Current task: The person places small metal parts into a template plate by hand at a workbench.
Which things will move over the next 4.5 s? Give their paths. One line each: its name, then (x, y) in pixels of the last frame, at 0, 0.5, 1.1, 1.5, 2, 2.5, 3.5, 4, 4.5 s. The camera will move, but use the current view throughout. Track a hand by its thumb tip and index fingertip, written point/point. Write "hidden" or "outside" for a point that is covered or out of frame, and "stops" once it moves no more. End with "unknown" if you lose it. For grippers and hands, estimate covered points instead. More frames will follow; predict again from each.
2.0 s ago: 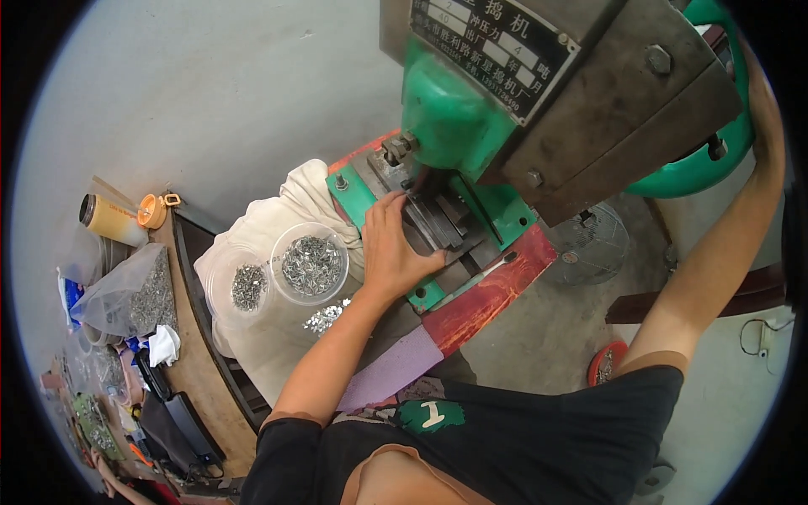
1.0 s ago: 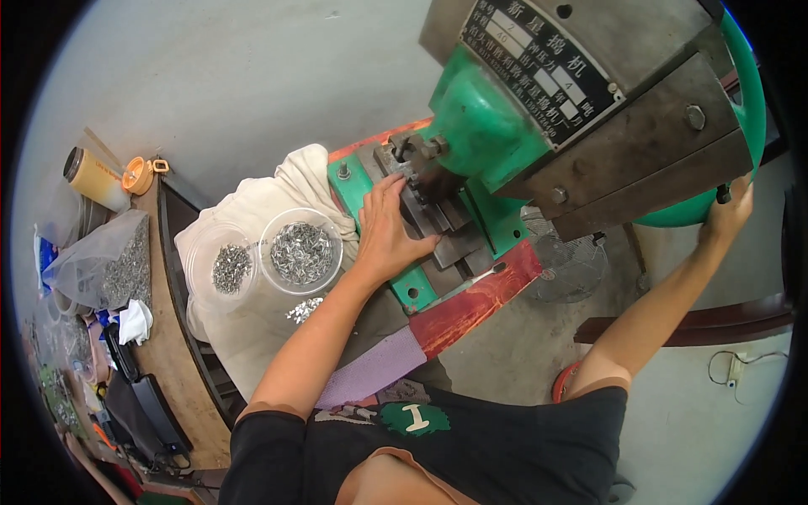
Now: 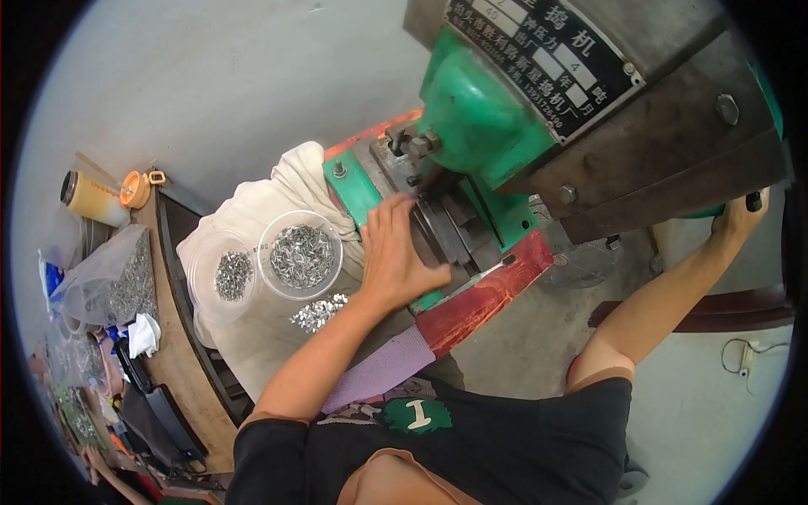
slotted metal template plate: (428, 236) (432, 252) (433, 249) (433, 250) (436, 252) (371, 344) (324, 374) (323, 368) (330, 367)
plain dark metal cover bar: (437, 231) (444, 247) (446, 245) (447, 247) (452, 250) (431, 353) (308, 373) (361, 358) (384, 339)
green press flywheel: (739, 158) (581, 184) stops
left hand: (437, 263)/(409, 199) (435, 286)/(409, 219) (433, 286)/(414, 208) (433, 285)/(419, 210) (418, 287)/(405, 222) (383, 354)/(389, 326) (313, 383)/(303, 375) (312, 390)/(297, 371) (301, 376)/(299, 374)
right hand: (758, 158)/(748, 148) (545, 215)/(552, 211) (468, 224)/(465, 224) (466, 232)/(462, 229) (448, 290)/(471, 289) (443, 366)/(455, 353) (348, 374)/(337, 363) (392, 362)/(387, 348) (406, 347)/(402, 329)

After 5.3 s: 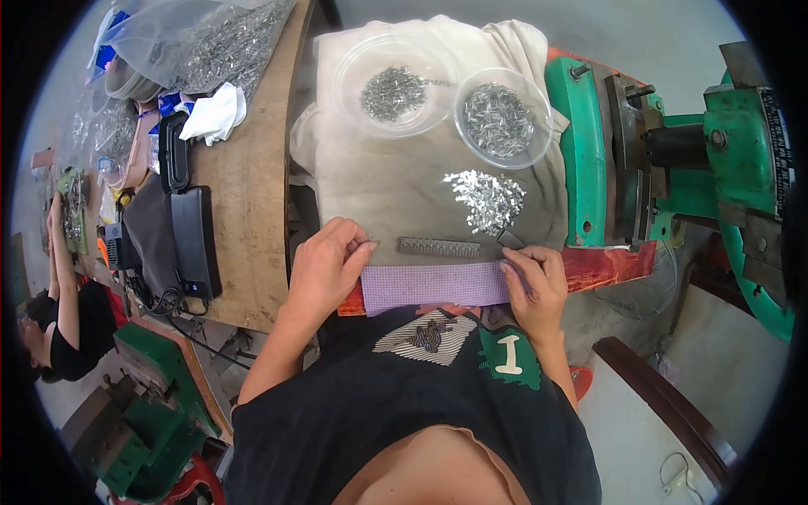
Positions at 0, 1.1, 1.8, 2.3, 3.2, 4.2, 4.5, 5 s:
plain dark metal cover bar: (515, 245) (537, 264) stops
left hand: (368, 248)/(355, 248) (394, 262)/(392, 253) (402, 257)/(399, 244) (397, 260)/(390, 244) (407, 253)/(404, 244) (102, 78)/(91, 75) (268, 179)/(265, 157) (391, 246)/(395, 237)
right hand: (505, 268)/(510, 250) (440, 266)/(441, 241) (453, 266)/(457, 247) (436, 270)/(437, 252) (457, 261)/(462, 232) (455, 263)/(463, 228) (451, 266)/(454, 235) (455, 274)/(454, 254)

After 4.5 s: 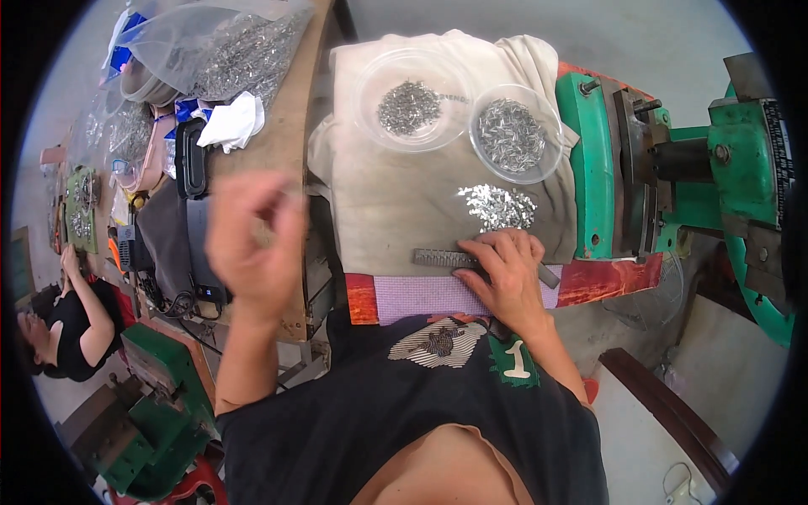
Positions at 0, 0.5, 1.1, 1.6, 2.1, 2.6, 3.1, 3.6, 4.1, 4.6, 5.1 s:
slotted metal template plate: (449, 259) (441, 269) (426, 240) (386, 78) (428, 304) (459, 292) stops
plain dark metal cover bar: (547, 275) (547, 275) (547, 275) (547, 275) (547, 275) (547, 275) (547, 275) (547, 275) (547, 275) (547, 275) (525, 263)
left hand: (289, 189)/(287, 168) (404, 256)/(408, 248) (388, 237)/(414, 239) (370, 102)/(371, 77) (404, 297)/(416, 303) (385, 258)/(376, 249) (382, 247)/(374, 244) (127, 86)/(121, 81) (359, 237)/(365, 221) (427, 304)/(431, 280) (457, 287)/(462, 270)
right hand: (462, 276)/(466, 246) (467, 285)/(466, 264) (484, 282)/(496, 244) (503, 284)/(511, 262) (497, 273)/(500, 262) (465, 268)/(453, 254) (469, 265)/(469, 257) (472, 267)/(472, 262) (463, 263)/(466, 258) (535, 168)/(540, 153) (518, 269)/(529, 248)

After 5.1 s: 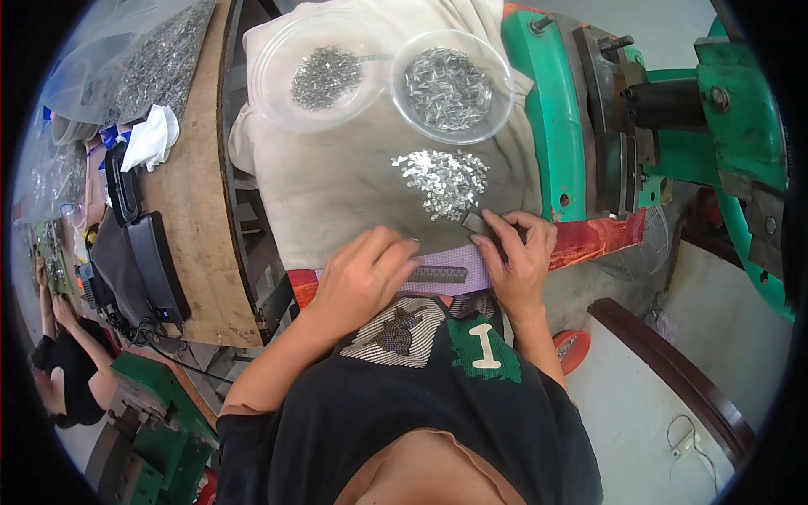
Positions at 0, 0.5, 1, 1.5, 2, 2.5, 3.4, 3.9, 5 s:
plain dark metal cover bar: (486, 232) (518, 240) (536, 232) stops
left hand: (411, 268)/(412, 249) (407, 225)/(403, 218) (374, 240)/(372, 229) (383, 243)/(379, 237) (373, 246)/(369, 236) (371, 246)/(377, 236) (388, 278)/(383, 267) (401, 279)/(399, 271) (368, 252)/(369, 241)
right hand: (480, 238)/(489, 214) (505, 238)/(515, 222) (440, 228)/(440, 216) (441, 235)/(448, 227) (421, 263)/(420, 253) (414, 234)/(415, 226) (424, 229)/(419, 224) (433, 271)/(439, 263) (438, 228)/(442, 221)

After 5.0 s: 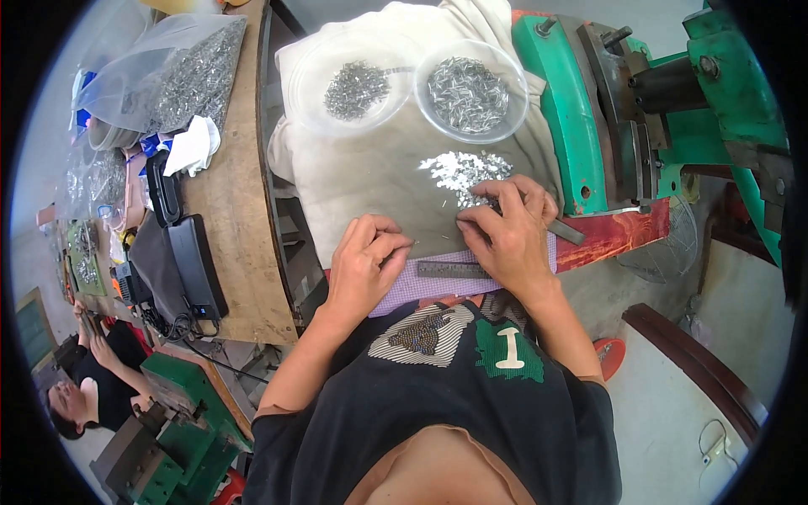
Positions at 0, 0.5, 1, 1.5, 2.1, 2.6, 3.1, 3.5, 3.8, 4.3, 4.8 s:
tiny metal pin: (414, 242) (414, 242) (419, 244) (422, 240) (418, 243) (416, 244) (417, 242) (417, 243) (420, 243) (418, 243) (407, 227)
left hand: (402, 253)/(403, 241) (403, 254)/(404, 242) (408, 255)/(408, 244) (409, 253)/(412, 238) (407, 253)/(405, 241) (403, 255)/(405, 243) (405, 251)/(407, 241) (406, 252)/(407, 237) (407, 254)/(410, 240) (407, 251)/(408, 240) (404, 236)/(402, 229)
right hand: (468, 227)/(471, 220) (470, 237)/(475, 231) (463, 278)/(465, 271) (483, 240)/(486, 232) (473, 232)/(472, 225) (471, 234)/(473, 226) (470, 234)/(473, 227) (470, 254)/(473, 249) (462, 284)/(461, 274) (470, 261)/(469, 251) (440, 247)/(440, 236)

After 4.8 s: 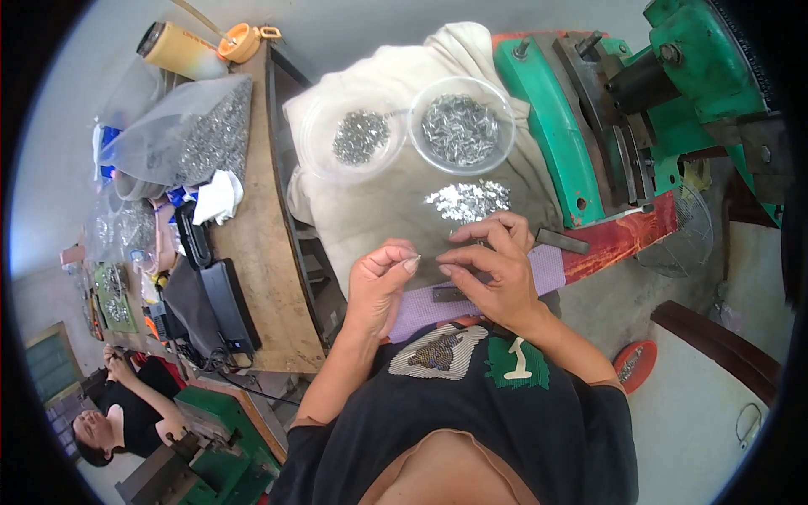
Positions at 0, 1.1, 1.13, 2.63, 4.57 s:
tiny metal pin: (418, 258) (405, 246) (405, 246) (411, 252) hidden
left hand: (416, 265)/(414, 259) (399, 254)/(396, 247) (400, 255)/(396, 247) (408, 259)/(403, 249) (442, 303)/(438, 294)
right hand: (449, 272)/(448, 263) (479, 260)/(480, 250) (479, 260)/(480, 251) (463, 274)/(463, 268) (475, 247)/(478, 241)

